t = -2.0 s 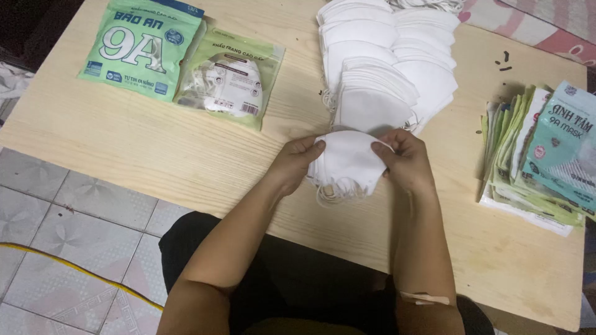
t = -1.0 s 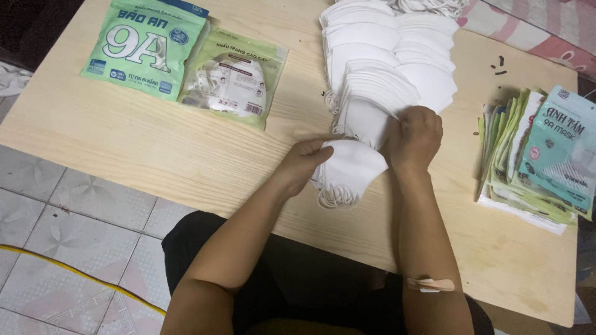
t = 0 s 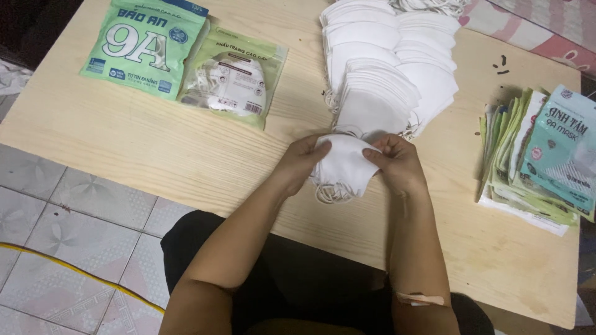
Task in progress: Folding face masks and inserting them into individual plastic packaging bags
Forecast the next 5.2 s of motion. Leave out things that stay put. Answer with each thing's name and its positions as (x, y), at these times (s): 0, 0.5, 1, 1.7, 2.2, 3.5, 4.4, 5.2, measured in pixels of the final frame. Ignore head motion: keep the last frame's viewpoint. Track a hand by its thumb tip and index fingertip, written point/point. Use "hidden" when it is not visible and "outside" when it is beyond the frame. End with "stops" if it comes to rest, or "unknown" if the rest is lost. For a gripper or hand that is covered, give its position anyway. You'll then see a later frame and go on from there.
white face mask: (370, 113) (366, 116) (377, 138) (349, 163) hidden hidden hidden hidden
white face mask: hidden hidden hidden (369, 115) (364, 119) (356, 148) hidden hidden
white face mask: hidden hidden hidden hidden hidden (370, 103) (371, 145) (346, 158)
left hand: (333, 140)/(336, 133) (328, 149)/(334, 124) (329, 143)/(335, 141) (335, 145)/(338, 147) (331, 146)/(335, 149) (318, 134)/(329, 132) (320, 136)/(329, 134) (327, 139)/(333, 134)
right hand: (362, 150)/(371, 147) (383, 129)/(399, 116) (396, 137)/(406, 131) (387, 125)/(407, 110) (383, 128)/(398, 119) (382, 135)/(387, 125) (398, 130)/(401, 125) (376, 134)/(393, 118)

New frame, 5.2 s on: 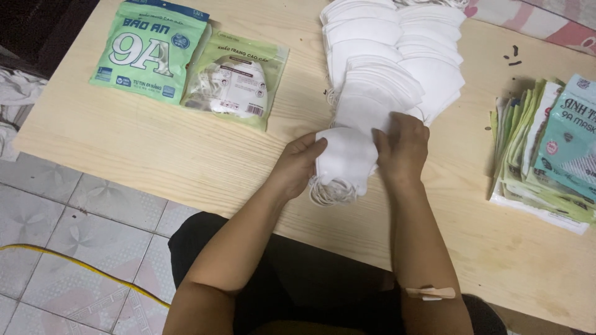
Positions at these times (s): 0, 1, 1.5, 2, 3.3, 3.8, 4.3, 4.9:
white face mask: (366, 113) (350, 153) (348, 157) hidden hidden hidden hidden hidden
white face mask: hidden (370, 105) (369, 106) (396, 114) (351, 160) hidden hidden hidden
white face mask: hidden hidden hidden hidden (367, 103) (396, 114) (355, 159) hidden
white face mask: hidden hidden hidden hidden hidden hidden (380, 95) (385, 148)
left hand: (327, 138)/(334, 133) (314, 134)/(324, 131) (326, 142)/(332, 138) (324, 143)/(330, 137) (331, 143)/(336, 139) (327, 148)/(336, 143) (320, 138)/(330, 136) (325, 142)/(332, 138)
right hand: (377, 132)/(394, 115) (369, 145)/(372, 144) (381, 130)/(404, 111) (436, 121)/(443, 121) (399, 109)/(405, 107) (433, 122)/(446, 118) (387, 150)/(391, 143) (414, 142)/(418, 138)

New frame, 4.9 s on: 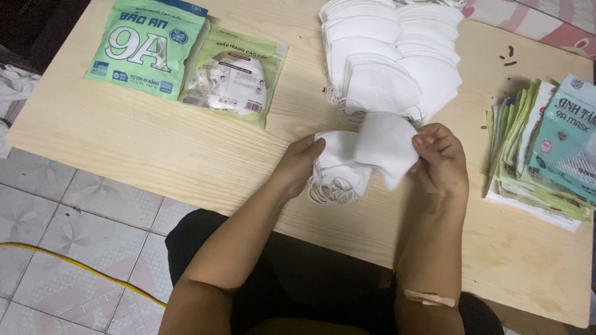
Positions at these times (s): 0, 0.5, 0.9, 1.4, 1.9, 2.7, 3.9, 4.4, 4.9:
stack of white face masks: (339, 164) (348, 161) (330, 135) (337, 148) (350, 169) (349, 164) (347, 169) (353, 168) (352, 168)
white face mask: (386, 146) (352, 157) hidden hidden hidden hidden hidden hidden hidden
small bunch of white face masks: hidden hidden (345, 177) (379, 105) (385, 114) (386, 104) (386, 104) hidden hidden
white face mask: hidden hidden hidden hidden hidden (387, 106) (369, 149) (359, 164) hidden
left hand: (326, 139)/(333, 136) (335, 139)/(338, 138) (296, 119)/(304, 110) (305, 132)/(310, 121) (333, 148)/(337, 140) (336, 144)/(339, 137) (331, 142)/(337, 143) (336, 147)/(341, 149) (335, 147)/(340, 149)
right hand: (415, 140)/(419, 136) (380, 146)/(384, 144) (352, 164)/(369, 136) (391, 122)/(404, 110) (423, 114)/(423, 112) (371, 150)/(373, 147) (388, 132)/(397, 130) (399, 125)/(426, 106) (397, 128)/(421, 111)

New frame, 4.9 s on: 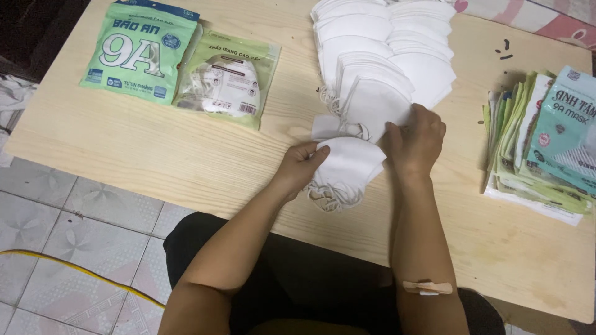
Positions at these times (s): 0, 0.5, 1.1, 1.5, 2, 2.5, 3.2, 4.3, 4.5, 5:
stack of white face masks: (347, 168) (346, 168) (338, 170) (344, 163) (346, 166) (343, 163) stops
white face mask: (375, 109) (371, 112) (376, 131) (348, 157) hidden hidden hidden hidden hidden hidden
white face mask: hidden hidden hidden (373, 103) (370, 110) (389, 110) (351, 148) (345, 153) (348, 151) hidden
left hand: (329, 147)/(335, 150) (329, 146)/(334, 150) (323, 141)/(333, 146) (319, 133)/(334, 143) (327, 146)/(334, 149) (322, 143)/(325, 136) (310, 130)/(323, 141) (321, 141)/(329, 141) stops
right hand: (392, 127)/(414, 109) (403, 120)/(406, 120) (414, 122)/(416, 121) (377, 142)/(379, 141) (384, 129)/(403, 116) (425, 112)/(434, 117) (380, 130)/(380, 122) (367, 134)/(365, 130) (394, 119)/(396, 113) (392, 120)/(401, 120)

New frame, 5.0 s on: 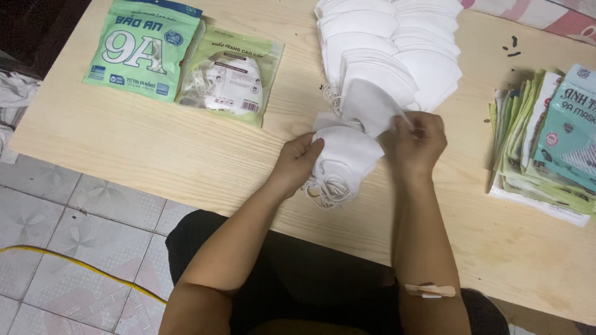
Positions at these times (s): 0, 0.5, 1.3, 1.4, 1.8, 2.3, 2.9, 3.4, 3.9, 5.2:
stack of white face masks: (346, 159) (339, 163) (345, 162) (344, 162) (340, 169) (350, 163) (335, 159) (366, 109) (359, 113) hidden
white face mask: (372, 107) (362, 153) (348, 156) hidden hidden hidden hidden hidden hidden hidden
white face mask: hidden (371, 96) (369, 104) (373, 105) (378, 131) (354, 156) (285, 109) (299, 116) (339, 165) hidden
white face mask: hidden hidden hidden hidden hidden hidden hidden hidden (386, 110) (351, 168)
left hand: (323, 137)/(332, 135) (319, 138)/(328, 135) (324, 144)/(328, 130) (322, 151)/(318, 117) (323, 133)/(331, 140) (327, 141)/(332, 140) (254, 112)/(265, 106) (264, 109)/(277, 106) (328, 142)/(338, 145) (329, 145)/(339, 144)
right hand: (397, 118)/(406, 118) (392, 139)/(396, 136) (390, 118)/(402, 109) (404, 113)/(407, 111) (409, 132)/(414, 126) (389, 139)/(390, 141) (334, 163)/(354, 129) (378, 112)/(395, 91) (419, 107)/(419, 104) (387, 127)/(411, 105)

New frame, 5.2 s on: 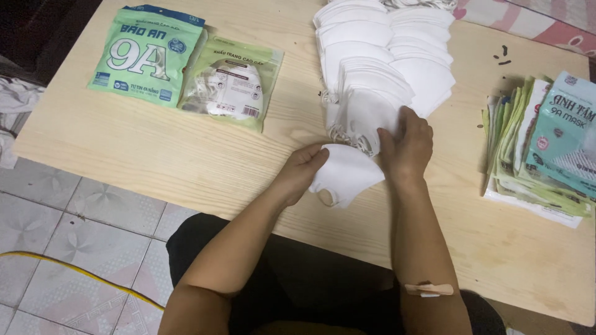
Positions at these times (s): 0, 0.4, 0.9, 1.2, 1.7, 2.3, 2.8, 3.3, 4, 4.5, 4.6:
thin stack of white face masks: (346, 174) (341, 170) (338, 162) (338, 163) (343, 170) (333, 169) (342, 169) (343, 174) (341, 173) (336, 155) (336, 155)
white face mask: (373, 117) (388, 118) (343, 157) hidden hidden hidden hidden hidden hidden hidden hidden
white face mask: hidden hidden (374, 112) (374, 112) (373, 116) (353, 156) hidden hidden hidden hidden hidden
white face mask: hidden hidden hidden hidden hidden (370, 112) (370, 112) (370, 115) (399, 109) (343, 146) (341, 148)
left hand: (327, 149)/(337, 149) (320, 147)/(330, 145) (312, 137)/(324, 134) (317, 142)/(326, 138) (326, 148)/(333, 143) (318, 144)/(325, 138) (324, 147)/(331, 144) (329, 149)/(337, 146) (326, 150)/(332, 146) (306, 134)/(317, 130) (304, 134)/(315, 131)
right hand: (383, 132)/(406, 111) (415, 121)/(416, 122) (364, 149)/(367, 150) (359, 149)/(360, 148) (386, 130)/(410, 109) (383, 142)/(388, 140) (389, 122)/(393, 119) (386, 126)/(395, 117) (419, 118)/(436, 122) (357, 141)/(367, 135) (356, 143)/(366, 137)

